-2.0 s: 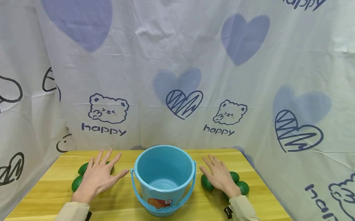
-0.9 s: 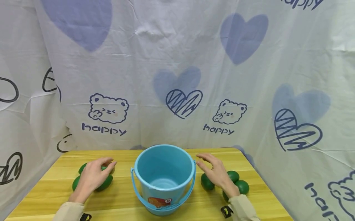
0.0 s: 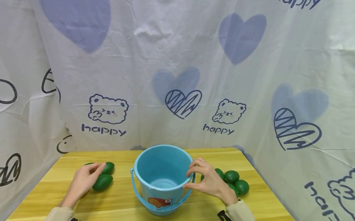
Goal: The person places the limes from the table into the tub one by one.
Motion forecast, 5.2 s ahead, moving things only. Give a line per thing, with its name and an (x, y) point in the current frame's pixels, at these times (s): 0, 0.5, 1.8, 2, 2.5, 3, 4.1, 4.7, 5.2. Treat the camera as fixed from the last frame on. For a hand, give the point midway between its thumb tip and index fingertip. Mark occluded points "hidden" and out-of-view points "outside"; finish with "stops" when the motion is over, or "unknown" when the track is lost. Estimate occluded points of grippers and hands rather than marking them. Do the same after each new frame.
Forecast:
green lime: (78, 184) (78, 184) (82, 185) (83, 185) (81, 186) (75, 183) (86, 169) (99, 163) (112, 158)
left hand: (108, 161) (101, 161) (86, 175) (87, 176) (86, 177) (80, 173) (100, 160) (111, 155) (124, 150)

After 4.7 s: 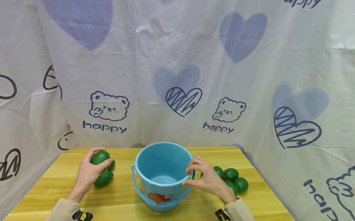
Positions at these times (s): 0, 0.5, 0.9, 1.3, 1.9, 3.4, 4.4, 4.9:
green lime: (100, 158) (113, 154) (123, 152) (131, 152) (140, 152) (148, 156) (169, 180) (169, 180)
left hand: (112, 151) (125, 147) (134, 146) (140, 146) (147, 149) (153, 153) (140, 147) (128, 147)

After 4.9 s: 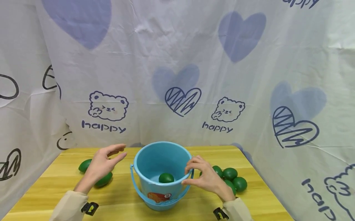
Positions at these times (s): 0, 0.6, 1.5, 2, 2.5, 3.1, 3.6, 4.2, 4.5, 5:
green lime: (85, 165) (85, 165) (85, 165) (85, 165) (85, 165) (89, 165) (88, 165) (82, 166) (77, 167) (80, 158)
left hand: (128, 147) (109, 150) (86, 157) (86, 160) (89, 160) (95, 160) (94, 162) (88, 163) (86, 162) (93, 152)

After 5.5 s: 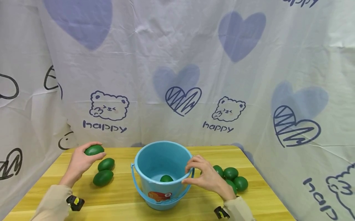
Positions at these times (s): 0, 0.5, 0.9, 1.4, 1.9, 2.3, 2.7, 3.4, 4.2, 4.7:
green lime: (94, 150) (114, 147) (124, 147) (133, 147) (141, 149) (144, 150) (145, 150) (146, 152) (153, 178) (153, 178)
left hand: (107, 146) (126, 145) (134, 146) (140, 146) (146, 147) (150, 148) (150, 148) (152, 150) (149, 148) (143, 148)

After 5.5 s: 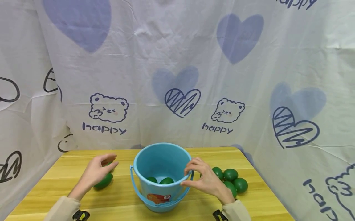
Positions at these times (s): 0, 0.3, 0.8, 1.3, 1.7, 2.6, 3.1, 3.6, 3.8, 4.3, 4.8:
green lime: (104, 181) (104, 181) (104, 181) (104, 181) (103, 179) (105, 179) (103, 177) (103, 169) (104, 166) (111, 160) (116, 155)
left hand: (121, 155) (114, 160) (102, 165) (100, 168) (105, 170) (108, 174) (107, 173) (109, 166) (113, 162) (120, 155) (127, 150)

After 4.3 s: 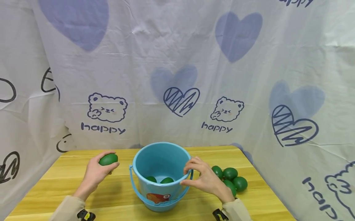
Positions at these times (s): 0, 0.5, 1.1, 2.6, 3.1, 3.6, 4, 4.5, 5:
green lime: (109, 160) (115, 155) (126, 151) (144, 152) (146, 152) (167, 179) stops
left hand: (120, 154) (126, 150) (134, 147) (149, 149) (150, 150) (150, 151) (149, 150) (141, 148) (130, 152)

